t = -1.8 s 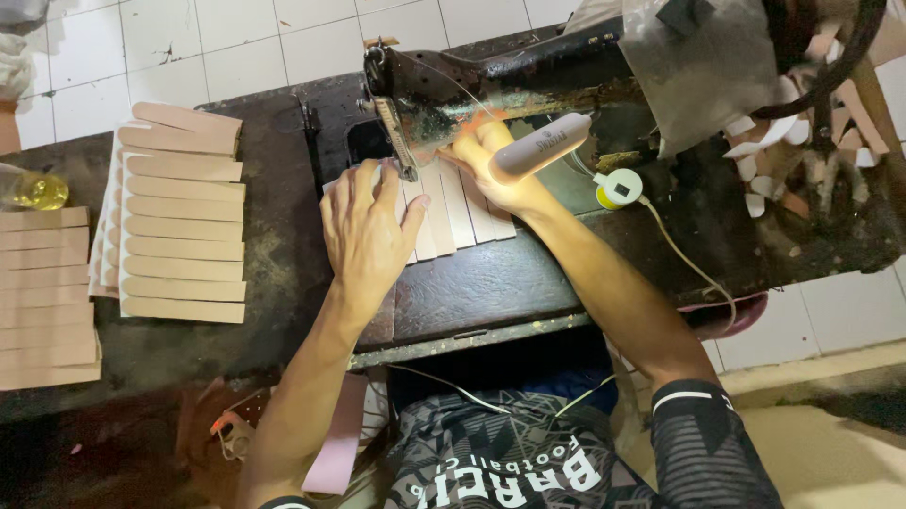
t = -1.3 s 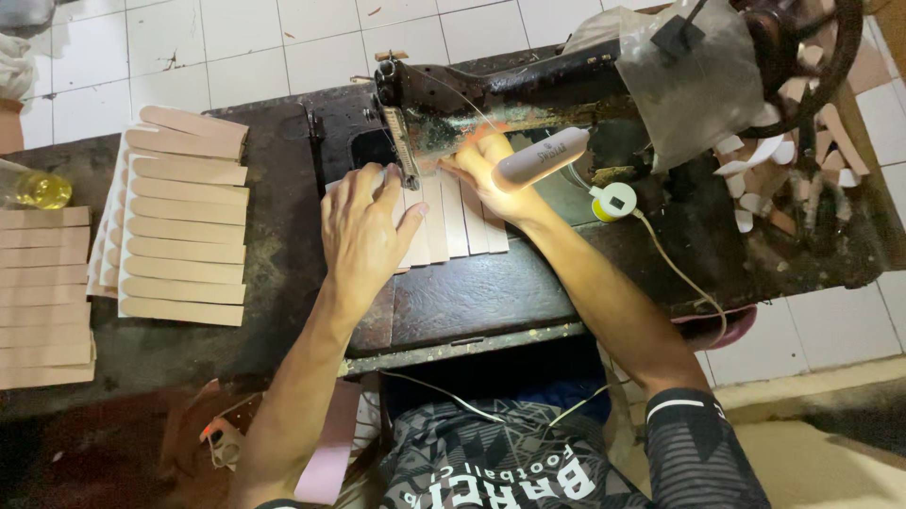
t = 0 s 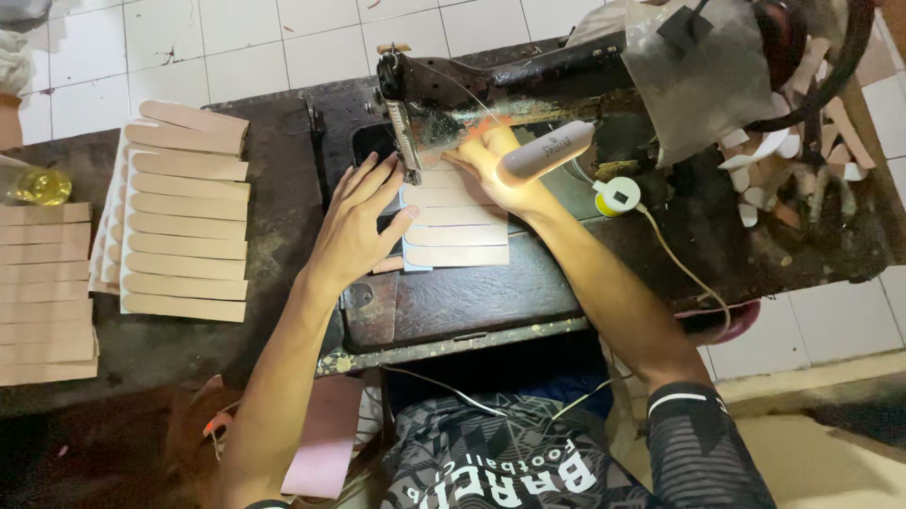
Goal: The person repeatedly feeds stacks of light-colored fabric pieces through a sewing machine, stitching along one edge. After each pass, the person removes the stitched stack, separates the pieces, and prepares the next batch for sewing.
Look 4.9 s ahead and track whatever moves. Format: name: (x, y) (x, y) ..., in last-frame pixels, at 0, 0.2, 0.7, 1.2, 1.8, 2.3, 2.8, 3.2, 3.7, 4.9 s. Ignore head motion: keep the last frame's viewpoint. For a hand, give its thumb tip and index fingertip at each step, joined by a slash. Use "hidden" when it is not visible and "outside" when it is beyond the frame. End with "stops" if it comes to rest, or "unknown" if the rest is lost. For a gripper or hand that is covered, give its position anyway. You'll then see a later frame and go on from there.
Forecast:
sheet of tan strips on white backing: (453, 191) (455, 186) (455, 181) (453, 180) (453, 174) (449, 171) (448, 165) (446, 165) (400, 161) (392, 162)
left hand: (414, 214)/(402, 166) (415, 211)/(402, 163) (415, 208)/(402, 158) (411, 212)/(405, 165) (409, 206)/(403, 162) (406, 200)/(404, 160) (405, 195)/(404, 161) (405, 193)/(401, 160) (401, 193)/(392, 179) (380, 188)/(398, 173)
right hand: (459, 146)/(472, 160) (462, 149)/(457, 153) (458, 148)/(447, 155) (458, 147)/(461, 159) (454, 145)/(457, 162) (458, 149)/(457, 163) (458, 147)/(457, 159) (456, 143)/(460, 161) (461, 148)/(480, 174) (459, 147)/(470, 172)

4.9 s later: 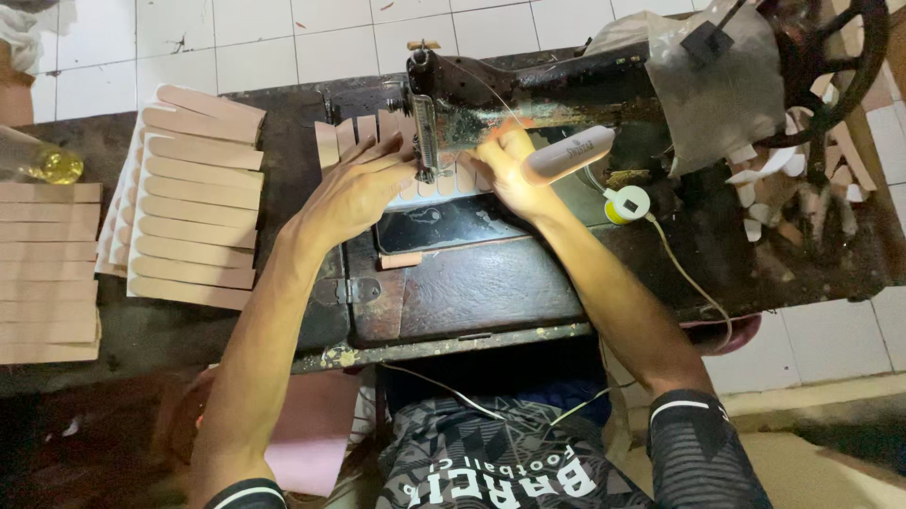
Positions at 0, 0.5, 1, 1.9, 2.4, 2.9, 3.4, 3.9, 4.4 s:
sheet of tan strips on white backing: (411, 158) (405, 160) (396, 168) (402, 204) (404, 209) (416, 224) (404, 214) (421, 219) (443, 217)
left hand: (397, 183)/(415, 169) (400, 186)/(416, 164) (411, 192)/(414, 162) (439, 215)/(409, 180) (409, 157)/(403, 136) (410, 183)/(398, 125) (415, 190)/(418, 170) (421, 196)/(417, 160) (439, 198)/(411, 170)
right hand: (476, 147)/(486, 173) (477, 148)/(470, 159) (474, 141)/(462, 148) (475, 146)/(465, 149) (472, 149)/(502, 172) (476, 147)/(471, 156) (471, 148)/(464, 150) (472, 148)/(465, 153) (469, 150)/(471, 165)

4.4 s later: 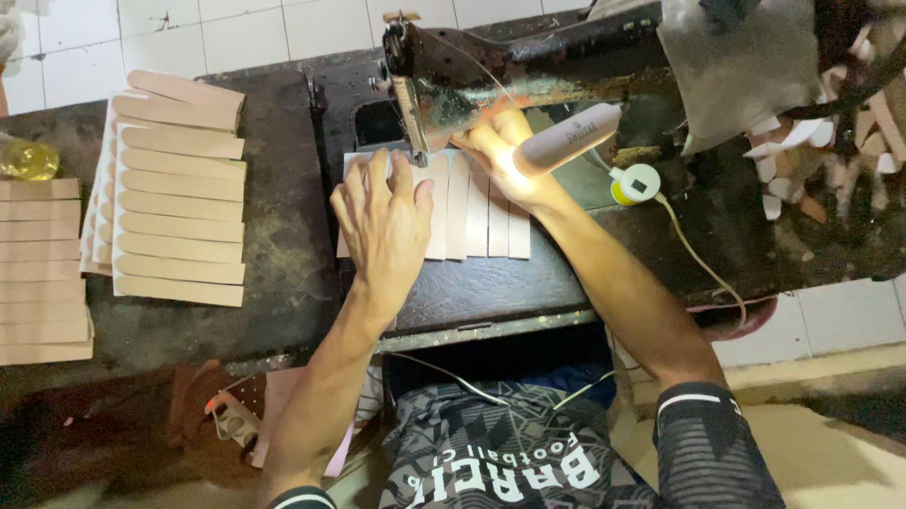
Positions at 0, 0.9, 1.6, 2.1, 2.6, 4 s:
sheet of tan strips on white backing: (435, 206) (440, 204) (439, 200) (442, 197) (453, 171) (469, 160)
left hand: (430, 187)/(398, 157) (430, 198)/(404, 157) (429, 192)/(398, 149) (426, 194)/(395, 148) (405, 197)/(405, 165) (423, 197)/(411, 145)
right hand: (461, 132)/(464, 148) (466, 135)/(453, 136) (467, 132)/(458, 142) (471, 138)/(463, 141) (476, 128)/(482, 148) (462, 134)/(468, 148)

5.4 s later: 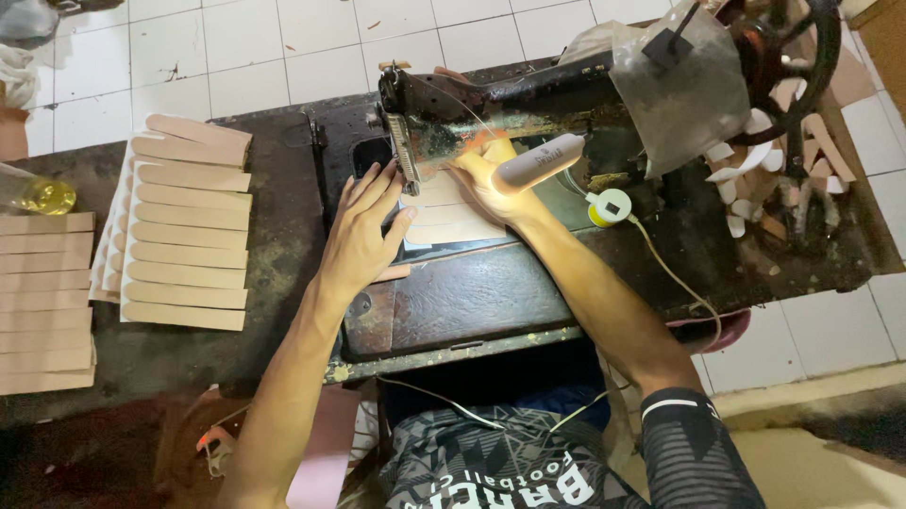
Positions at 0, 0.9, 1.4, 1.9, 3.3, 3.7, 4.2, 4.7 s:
sheet of tan strips on white backing: (453, 178) (452, 175) (452, 173) (448, 170) (374, 188) (381, 177) (373, 178) (361, 185)
left hand: (411, 212)/(401, 170) (409, 212)/(404, 170) (410, 204)/(404, 169) (407, 199)/(407, 173) (417, 219)/(400, 208) (395, 201)/(405, 176) stops
right hand: (451, 160)/(445, 168) (451, 160)/(459, 174) (455, 164)/(453, 176) (449, 161)/(439, 165) (452, 159)/(472, 182) (456, 163)/(477, 183) (454, 161)/(475, 186) (454, 163)/(441, 166)

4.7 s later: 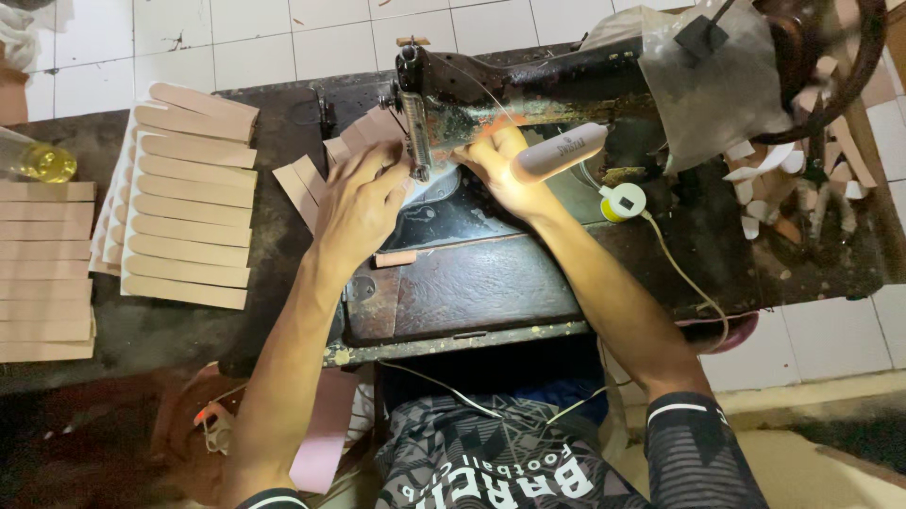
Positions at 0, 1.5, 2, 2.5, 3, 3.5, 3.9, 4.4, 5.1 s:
sheet of tan strips on white backing: (371, 167) (354, 195) (355, 201) (361, 187) (370, 184) (362, 186) (361, 185) (376, 197) (386, 212)
left hand: (402, 185)/(411, 157) (358, 194)/(306, 170) (378, 227)/(352, 212) (397, 200)/(403, 153) (421, 233)/(413, 165) (380, 273)/(386, 193) (369, 264)/(379, 201) (402, 208)/(401, 195) (428, 217)/(409, 166)
right hand: (468, 148)/(454, 150) (463, 149)/(454, 153) (457, 147)/(446, 147) (467, 146)/(455, 146) (463, 149)/(458, 152) (463, 149)/(463, 151) (464, 147)/(464, 152) stops

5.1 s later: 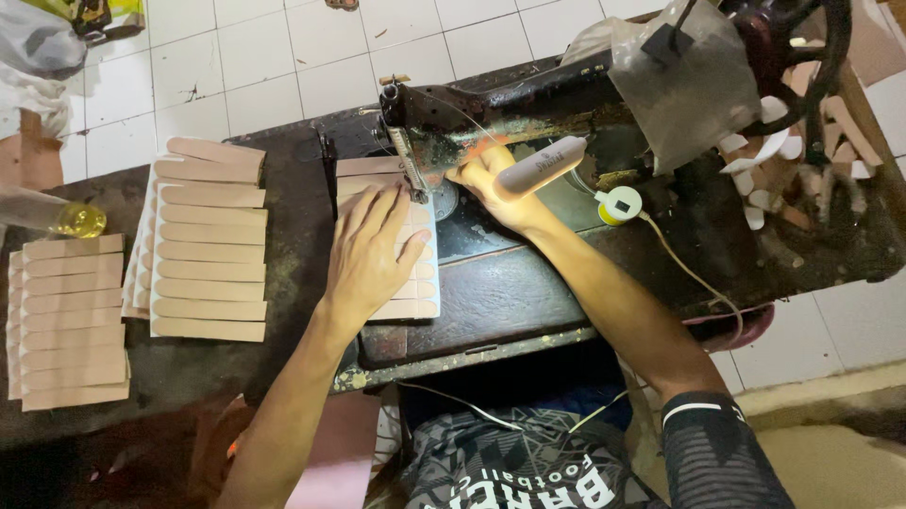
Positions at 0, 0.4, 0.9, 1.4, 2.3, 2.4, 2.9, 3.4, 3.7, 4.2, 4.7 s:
sheet of tan strips on white backing: (386, 238) (398, 243) (412, 248) (411, 247) (435, 249) (441, 242) (448, 233) (449, 226) (448, 225) (446, 226) (436, 185)
left hand: (425, 239)/(403, 192) (434, 237)/(403, 195) (443, 236)/(404, 197) (390, 186)/(384, 141) (413, 222)/(410, 186) (417, 224)/(409, 188) (431, 223)/(406, 190) (433, 216)/(407, 186) (431, 215)/(406, 184) (420, 217)/(405, 185) (426, 227)/(405, 181)
right hand: (457, 171)/(461, 177) (457, 172)/(464, 177) (456, 172)/(448, 162) (463, 173)/(450, 160) (460, 174)/(451, 161) (457, 172)/(455, 174) (456, 170)/(451, 169) (457, 172)/(454, 170) (458, 173)/(456, 171) (459, 175)/(455, 173) (458, 172)/(464, 179)

